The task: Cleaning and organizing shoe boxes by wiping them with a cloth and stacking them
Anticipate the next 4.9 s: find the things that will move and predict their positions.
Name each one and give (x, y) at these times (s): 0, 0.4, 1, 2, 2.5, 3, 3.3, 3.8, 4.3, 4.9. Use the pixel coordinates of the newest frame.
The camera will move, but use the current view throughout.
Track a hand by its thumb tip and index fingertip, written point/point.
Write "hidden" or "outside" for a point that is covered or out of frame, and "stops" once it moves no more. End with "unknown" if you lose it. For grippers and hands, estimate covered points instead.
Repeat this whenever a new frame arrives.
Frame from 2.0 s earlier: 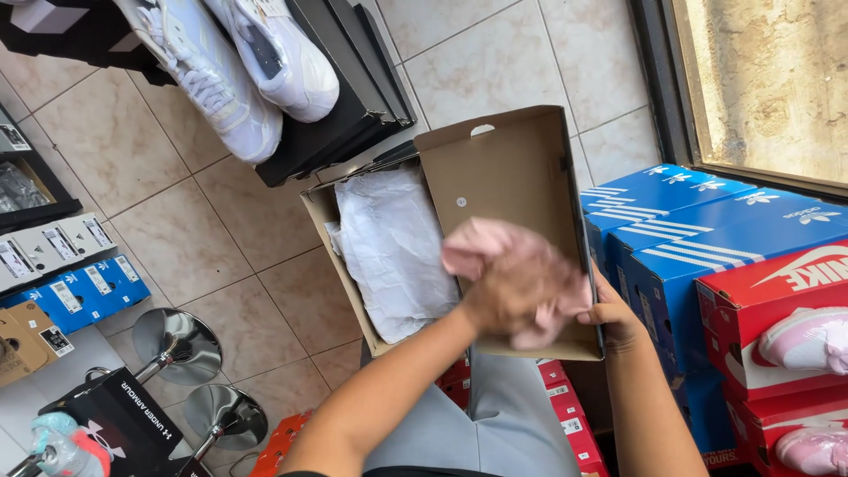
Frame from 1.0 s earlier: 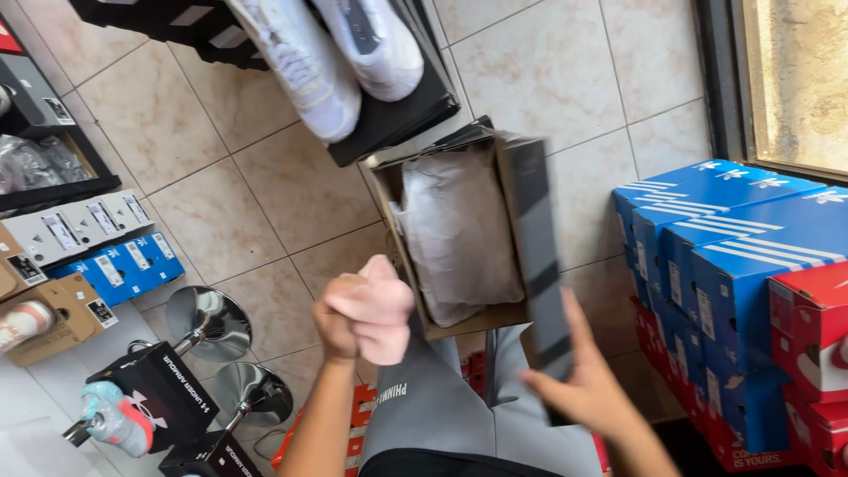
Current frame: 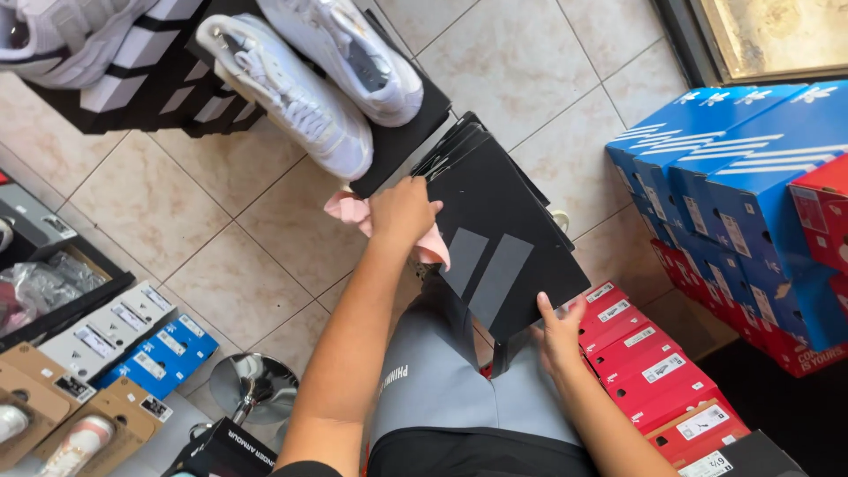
pink cloth: (384, 228) (420, 262) (605, 170) (602, 171) (593, 94) (554, 215) (509, 203) (451, 156) (512, 221) (527, 235)
black shoe box with grey stripes: (501, 238) (514, 254) (667, 78) (643, 94) stops
black shoe box with grey stripes: (457, 143) (457, 143) (457, 143) (457, 143) (457, 143) (457, 143) (478, 216) (481, 223) (481, 211) (481, 207)
left hand: (437, 207)/(417, 193) (446, 229)/(419, 215) (608, 133)/(584, 143) (604, 148)/(585, 155) (576, 92)/(577, 91) (469, 229)/(442, 223) (451, 234)/(426, 230) (449, 227)/(422, 229) (443, 235)/(430, 221) (443, 231)/(431, 221)
right hand: (539, 291)/(583, 287) (570, 282)/(591, 263) (755, 31)/(773, 15) (682, 92)/(699, 62) (618, 86)/(603, 89) (560, 242)/(559, 200) (479, 234)/(459, 217) (432, 175)/(431, 157) (499, 268)/(478, 255) (508, 280)/(505, 272)

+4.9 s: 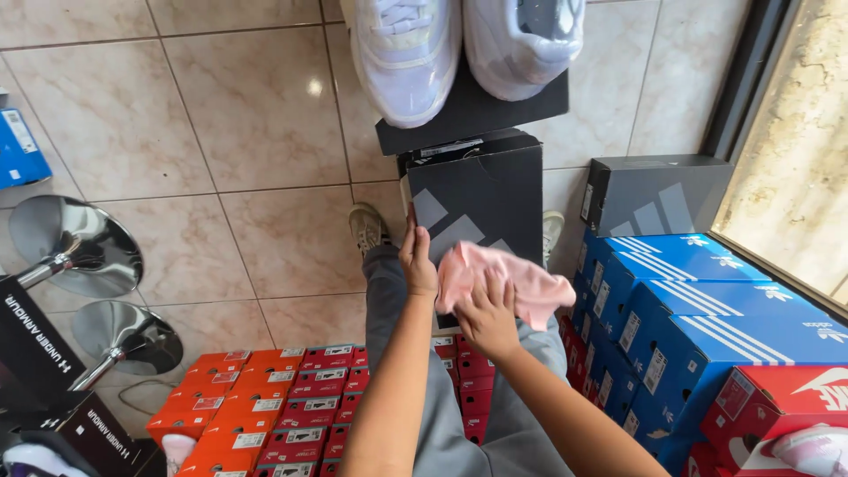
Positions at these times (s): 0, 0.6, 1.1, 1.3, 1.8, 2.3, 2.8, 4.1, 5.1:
pink cloth: (501, 278) (509, 292) (499, 170) (504, 216) (504, 173) (553, 294) (441, 345) (417, 241) (429, 325)
black shoe box with grey stripes: (477, 225) (473, 224) (474, 239) (474, 239) (471, 240) (473, 236) (471, 238) (492, 229) (488, 255)
left hand: (423, 225)/(415, 204) (424, 226)/(410, 205) (427, 222)/(408, 201) (423, 225)/(407, 204) (427, 225)/(410, 210) (427, 226)/(412, 205) (420, 230)/(404, 210) (419, 254)/(427, 241) (437, 335)/(433, 356)
right hand: (457, 312)/(457, 302) (481, 328)/(470, 300) (501, 161)/(536, 118) (504, 217)/(520, 187) (506, 159)/(525, 118) (563, 279)/(566, 302) (447, 332)/(437, 332) (484, 245)/(554, 209) (502, 266)/(549, 215)

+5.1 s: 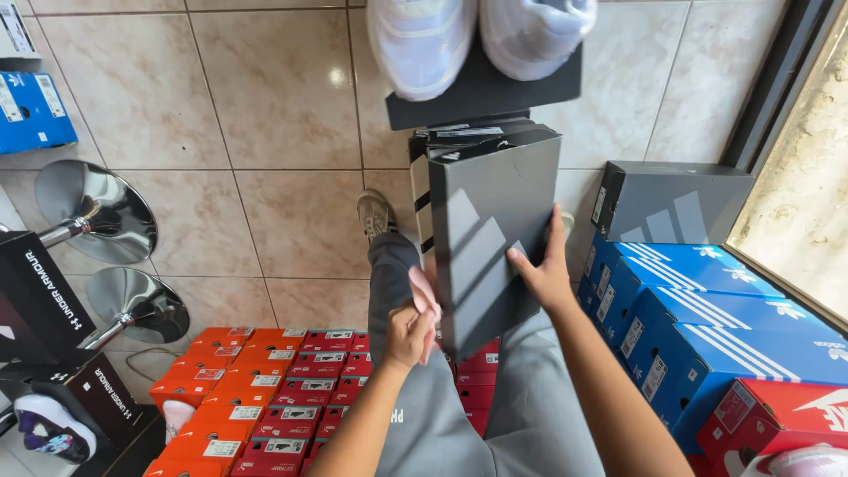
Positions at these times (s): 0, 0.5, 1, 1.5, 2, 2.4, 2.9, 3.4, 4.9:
pink cloth: (425, 302) (618, 191) (639, 198) (644, 193) (591, 299) (643, 216) (368, 248) (415, 184) (602, 269)
black shoe box with grey stripes: (490, 238) (546, 234) (553, 232) (558, 236) (572, 225) (549, 227) (512, 224) (471, 208) (715, 214)
left hand: (432, 313)/(427, 334) (661, 227)/(646, 192) (679, 233)/(673, 214) (686, 221)/(674, 204) (588, 323)/(591, 323) (670, 261)/(659, 249) (354, 273)/(364, 262) (433, 200)/(435, 154) (612, 238)/(598, 233)
right hand: (503, 248)/(554, 200) (625, 341)/(645, 277) (635, 342)/(639, 275) (637, 341)/(641, 278) (658, 335)/(649, 274) (642, 335)/(640, 272) (482, 323)/(538, 265) (435, 263)/(441, 227) (768, 206)/(766, 212)

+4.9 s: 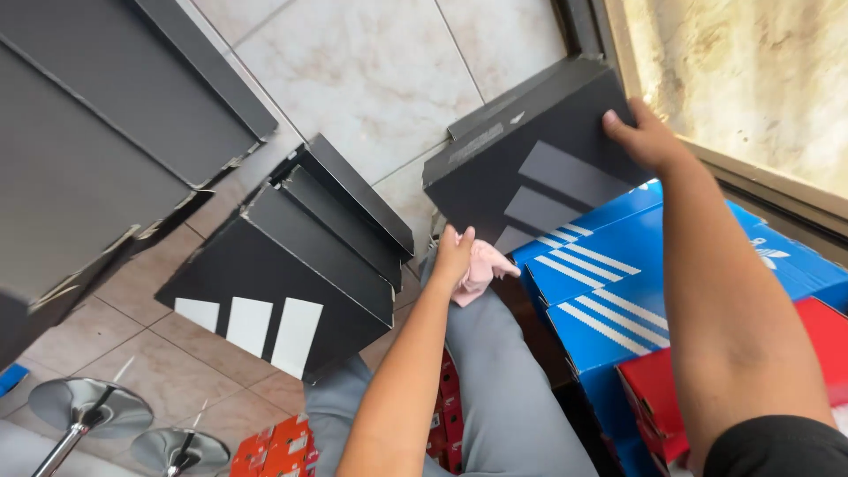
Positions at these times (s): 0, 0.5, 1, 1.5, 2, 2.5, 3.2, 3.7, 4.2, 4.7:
pink cloth: (480, 268) (498, 239) (500, 238) (365, 277) (319, 345) (437, 256) (433, 252) (287, 344) (276, 334) (235, 281)
black shoe box with grey stripes: (537, 166) (556, 141) (561, 140) (525, 186) (522, 172) (555, 142) (558, 150) stops
black shoe box with white stripes: (272, 298) (272, 298) (272, 298) (272, 298) (272, 298) (272, 298) (272, 298) (272, 298) (305, 284) (319, 302)
left hand: (469, 233)/(462, 228) (488, 206)/(482, 199) (493, 202)/(486, 201) (321, 279)/(325, 259) (304, 334)/(300, 318) (429, 233)/(428, 217) (416, 221)/(418, 208) (237, 366)/(259, 347) (279, 348)/(241, 334) (281, 350)/(257, 335)
right hand: (601, 116)/(618, 113) (617, 123)/(639, 96) (623, 118)/(661, 83) (385, 224)/(371, 209) (425, 207)/(419, 177) (472, 175)/(471, 146) (452, 188)/(462, 159) (312, 369)/(288, 360) (270, 356)/(245, 335) (163, 299)/(195, 287)

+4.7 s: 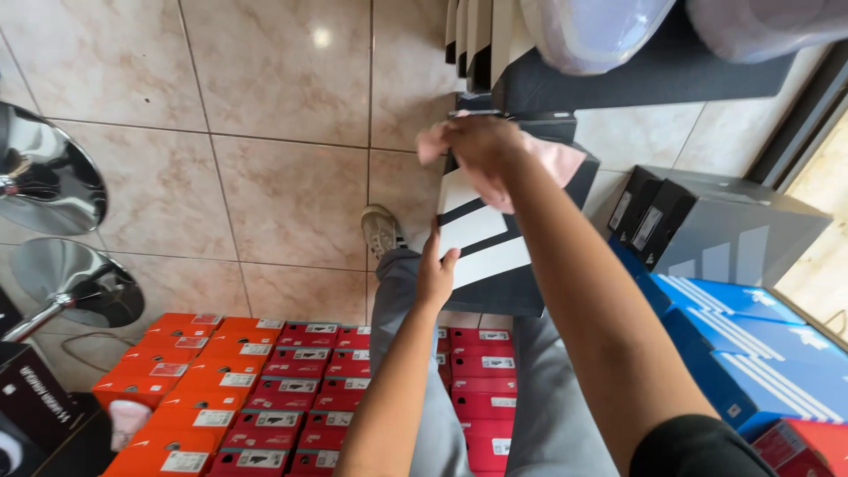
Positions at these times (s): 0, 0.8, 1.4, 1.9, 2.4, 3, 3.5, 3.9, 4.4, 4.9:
pink cloth: (510, 162) (528, 257) (511, 281) (487, 269) (582, 173) (517, 306) (542, 299) (476, 332) (501, 222) (535, 201)
right hand: (428, 126)/(440, 136) (487, 277)/(474, 255) (477, 302)/(477, 285) (457, 284)/(459, 254) (599, 160)/(579, 152) (537, 292)/(525, 285) (517, 288)/(497, 287) (495, 313)/(502, 306) (457, 224)/(474, 192) (498, 188)/(537, 164)

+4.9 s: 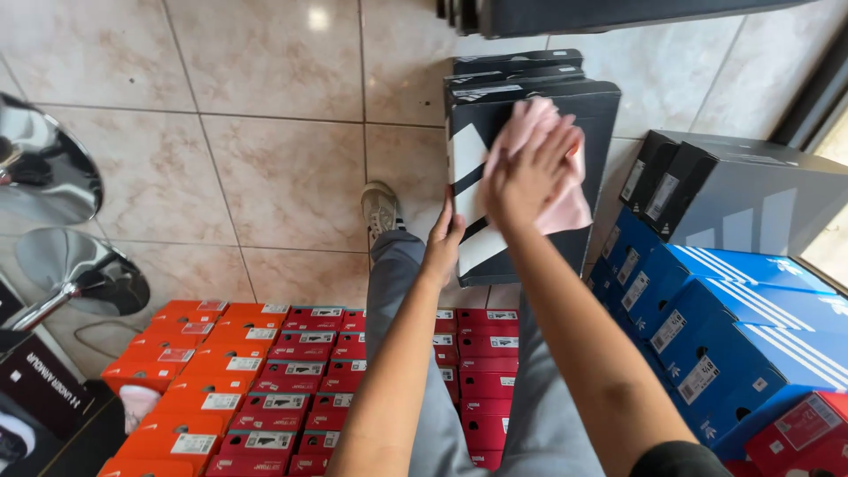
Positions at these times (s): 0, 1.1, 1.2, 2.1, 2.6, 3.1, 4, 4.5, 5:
pink cloth: (541, 162) (458, 242) (456, 246) (664, 269) (639, 183) (740, 208) (753, 264) (706, 197) (621, 186)
black shoe box with white stripes: (530, 183) (529, 190) (529, 191) (618, 226) (583, 212) (588, 211) (591, 198) (624, 204) (617, 212)
left hand: (462, 215)/(448, 186) (451, 237)/(455, 238) (452, 242)/(454, 245) (662, 263)/(667, 228) (670, 167)/(659, 136) (760, 196)/(759, 162) (771, 315)/(804, 272) (721, 194)/(735, 164) (633, 181)/(631, 154)
right hand: (500, 150)/(541, 119) (552, 188)/(587, 170) (553, 188)/(588, 169) (707, 359)/(722, 269) (704, 306)/(741, 243) (705, 310)/(730, 242) (696, 320)/(716, 261) (730, 321)/(760, 249) (705, 338)/(753, 254)

